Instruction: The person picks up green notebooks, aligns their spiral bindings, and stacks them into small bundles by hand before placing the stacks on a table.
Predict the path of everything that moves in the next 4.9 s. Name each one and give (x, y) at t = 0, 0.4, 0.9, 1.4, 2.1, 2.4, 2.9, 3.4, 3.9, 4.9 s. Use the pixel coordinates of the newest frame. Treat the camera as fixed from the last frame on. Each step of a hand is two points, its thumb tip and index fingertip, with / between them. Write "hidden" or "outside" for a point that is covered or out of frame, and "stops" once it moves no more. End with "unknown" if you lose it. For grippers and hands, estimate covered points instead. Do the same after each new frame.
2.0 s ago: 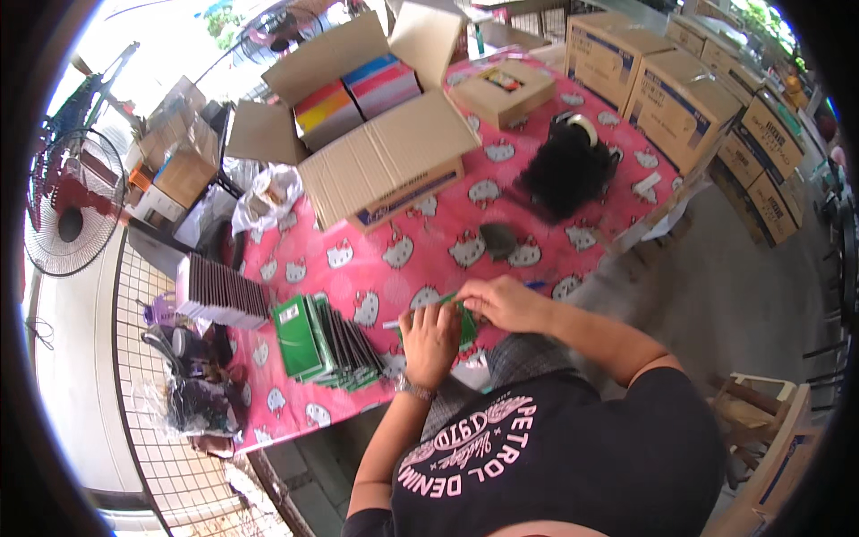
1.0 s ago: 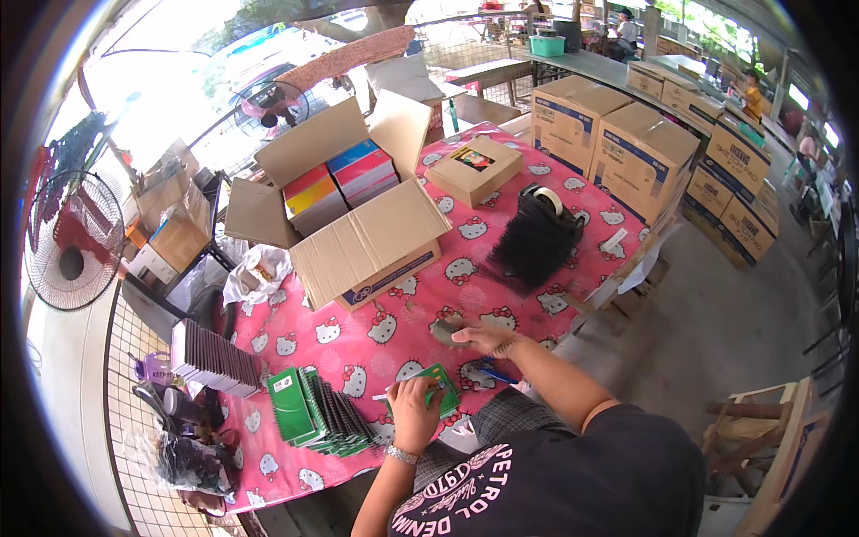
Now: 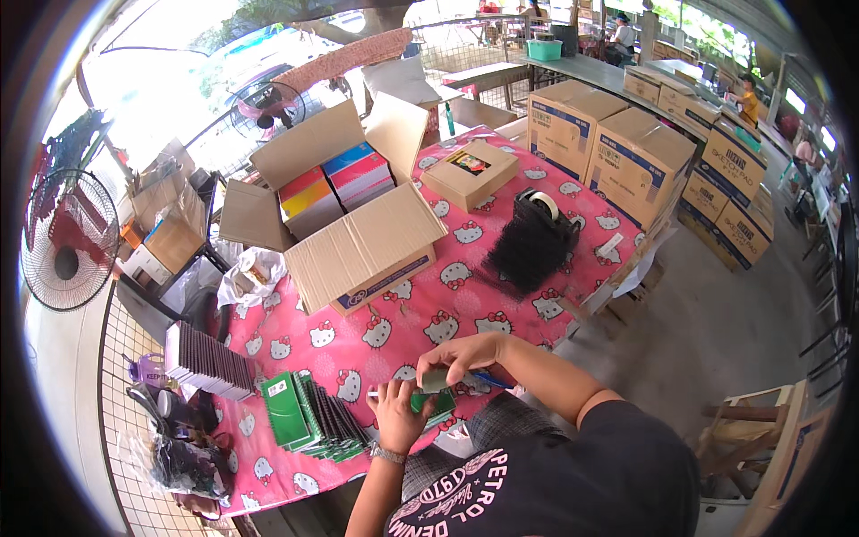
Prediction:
dark gray pad: (434, 380) (425, 378) (407, 375) (441, 327) (469, 322) stops
green spiral notebook: (429, 401) (428, 402) (421, 401) (423, 397) (420, 401) (421, 402) (424, 399) (414, 394) (361, 359) (305, 401)
bundle of green spiral notebooks: (287, 409) (287, 409) (287, 409) (287, 409) (287, 409) (287, 409) (287, 409) (287, 409) (287, 409) (303, 416)
left hand: (433, 402)/(414, 387) (426, 401)/(410, 388) (409, 394)/(392, 384) (405, 388)/(392, 380) (400, 393)/(392, 387) (404, 392)/(399, 392) (402, 390)/(400, 387) (405, 391)/(398, 380) (369, 393)/(357, 379) (278, 379)/(300, 388)
right hand: (447, 382)/(426, 380) (450, 377)/(421, 376) (422, 382)/(404, 375) (439, 342)/(437, 322) (408, 390)/(399, 378) (408, 392)/(401, 378) (407, 383)/(405, 375) (406, 380)/(407, 375) (376, 388)/(380, 389) (308, 395)/(311, 391)

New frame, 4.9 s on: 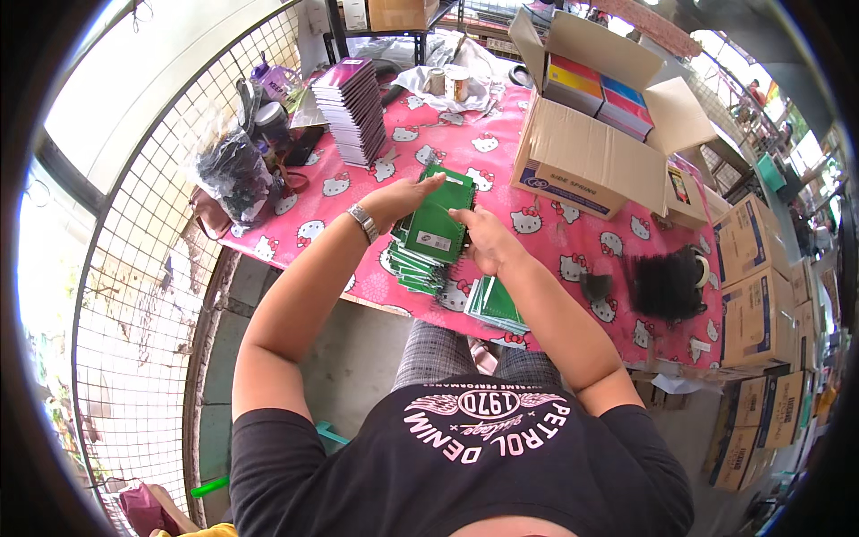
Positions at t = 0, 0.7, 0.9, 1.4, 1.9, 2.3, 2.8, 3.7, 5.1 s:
bundle of green spiral notebooks: (436, 222) (553, 252) (573, 271) (562, 287) (558, 293) (559, 291) (496, 214) (333, 245) (331, 240)
green spiral notebook: hidden hidden hidden hidden hidden hidden (516, 299) (516, 300) (533, 295)
left hand: (444, 174)/(443, 199) (557, 252)/(545, 209) (570, 292)/(553, 232) (558, 323)/(539, 245) (556, 327)/(538, 264) (553, 325)/(538, 266) (497, 210)/(487, 185) (331, 218)/(318, 233) (425, 204)/(419, 223)
right hand: (451, 209)/(451, 210) (547, 266)/(592, 207) (555, 306)/(613, 246) (542, 322)/(589, 260) (534, 325)/(567, 270) (569, 341)/(634, 270) (648, 266)/(658, 227) (519, 318)/(527, 285) (439, 234)/(441, 238)

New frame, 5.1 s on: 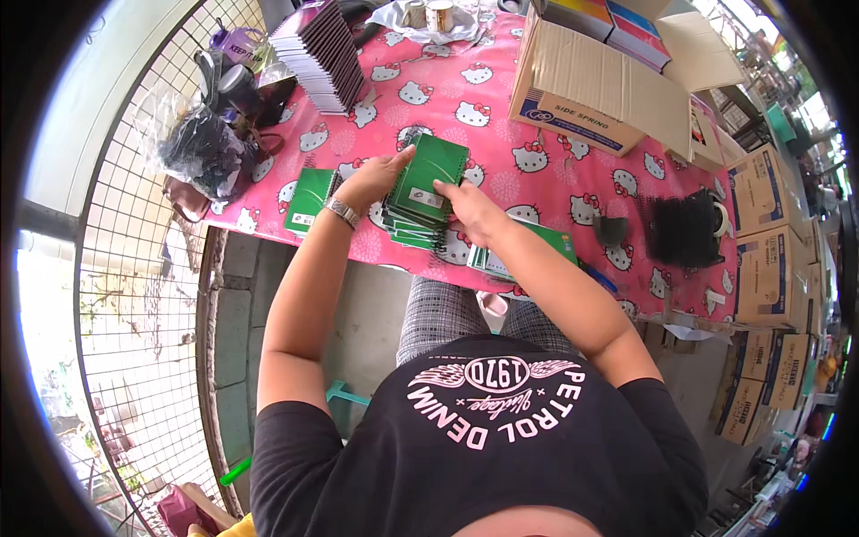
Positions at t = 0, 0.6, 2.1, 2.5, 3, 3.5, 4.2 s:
bundle of green spiral notebooks: (429, 179) (429, 178) (576, 246) (576, 237) (577, 246) (571, 246) (449, 155)
green spiral notebook: (544, 244) (563, 226) hidden hidden hidden hidden (533, 249)
left hand: (414, 148)/(409, 169) (421, 165)/(418, 173) (558, 275)/(547, 193) (565, 273)/(550, 204) (555, 287)/(545, 206) (560, 285)/(547, 209) (448, 158)/(449, 139)
right hand: (433, 182)/(435, 184) (568, 218)/(577, 197) (556, 280)/(603, 210) (557, 280)/(612, 204) (564, 295)/(611, 209) (547, 285)/(593, 219) (469, 186)/(490, 123)

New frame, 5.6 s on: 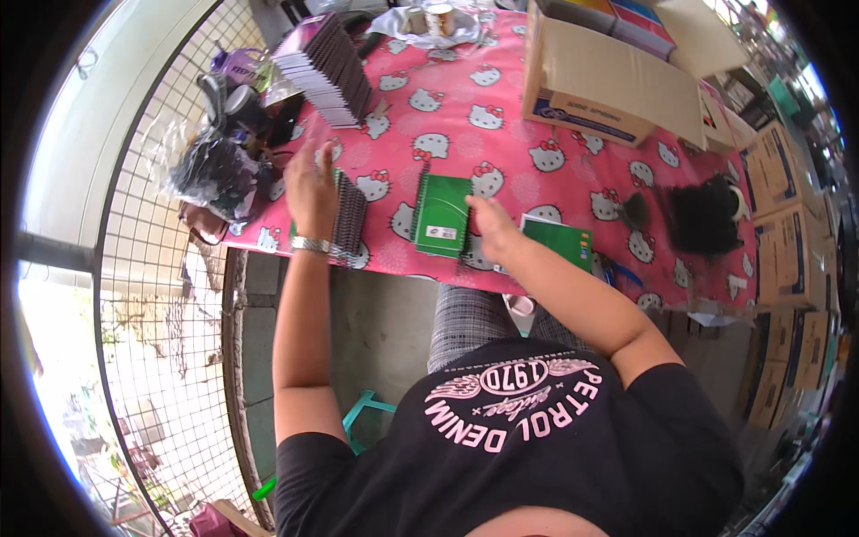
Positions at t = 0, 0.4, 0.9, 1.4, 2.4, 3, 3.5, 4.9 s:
bundle of green spiral notebooks: (338, 204) (323, 214) stops
bundle of green spiral notebooks: (443, 215) (436, 212) (574, 209) (588, 243) (301, 181) (293, 196) (284, 202) (307, 194)
left hand: (341, 151)/(327, 148) (423, 196)/(425, 201) (552, 237)/(543, 179) (578, 272)/(560, 198) (269, 137)/(299, 161) (279, 163)/(283, 194) (269, 169)/(272, 197) (277, 245)/(261, 249)
right hand: (465, 191)/(476, 192) (442, 207)/(444, 206) (570, 252)/(604, 166) (567, 283)/(610, 214) (301, 181)/(317, 186) (296, 142)/(323, 150) (320, 127)/(330, 127) (681, 218)/(679, 205)

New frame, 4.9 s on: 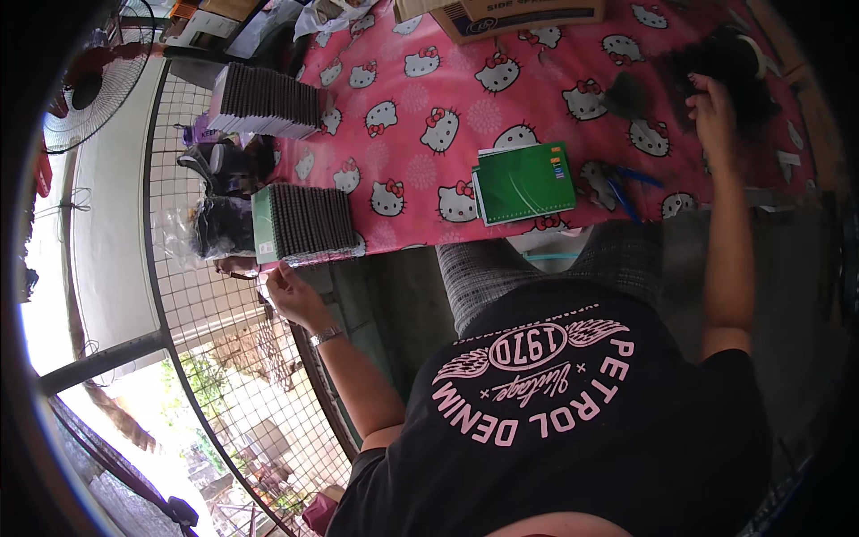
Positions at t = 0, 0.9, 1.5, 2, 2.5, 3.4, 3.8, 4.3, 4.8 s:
dark gray pad: (625, 95) (625, 95) (625, 95) (625, 95) (625, 95) (551, 165) (541, 162) (518, 147) (602, 105)
left hand: (283, 263)/(276, 269) (520, 163)/(525, 146) (531, 177)/(538, 160) (530, 180)/(534, 167) (532, 187)/(536, 167) (525, 189)/(511, 166) (502, 179)/(489, 159) (490, 171)/(484, 156) (480, 162)/(475, 154)
right hand: (697, 92)/(689, 76) (578, 177)/(578, 150) (566, 176)/(553, 157) (573, 176)/(555, 165) (558, 189)/(550, 162) (572, 183)/(557, 164) (565, 178)/(534, 158) (539, 162)/(509, 151) (599, 135)/(612, 95)

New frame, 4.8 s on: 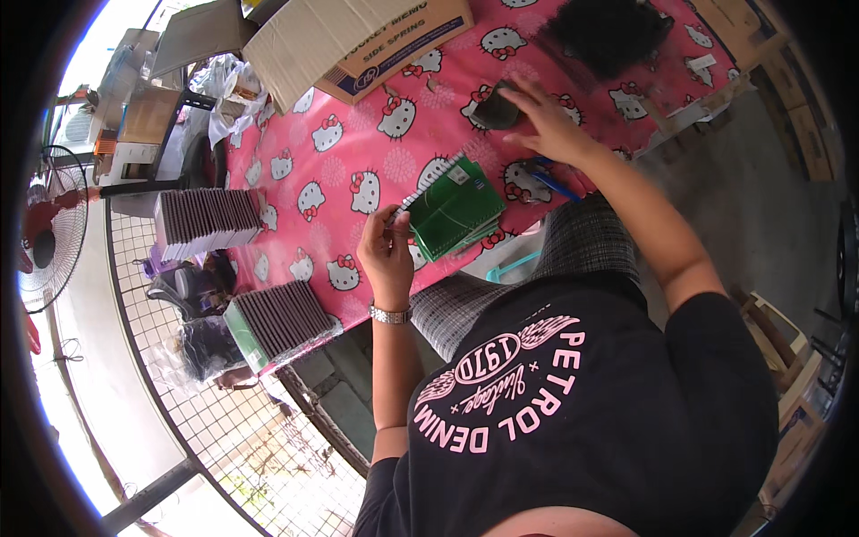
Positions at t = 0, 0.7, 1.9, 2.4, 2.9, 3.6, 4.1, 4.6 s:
dark gray pad: (497, 107) (499, 106) (499, 106) (499, 106) (499, 106) (499, 106) (488, 113) (472, 181)
blue-handled pliers: (548, 176) (540, 183) (470, 216) (563, 150) stops
green spiral notebook: (452, 203) (451, 203) (379, 200) (356, 244) stops
green spiral notebook: hidden hidden (460, 204) (460, 204) (470, 195) (479, 194) (480, 197) (473, 203)
left hand: (405, 214)/(398, 208) (407, 216)/(389, 206) (359, 237)/(353, 226) (447, 232)/(438, 212) (446, 217)/(449, 199) (460, 195)/(450, 176) (463, 201)/(453, 186) (456, 208)/(437, 196)
right hand: (507, 136)/(503, 93) (542, 207)/(535, 164) (471, 229)/(462, 193) (553, 66)/(557, 55) (525, 105)/(507, 86) (484, 186)/(467, 166) (486, 124)/(482, 96) (498, 182)/(467, 171)

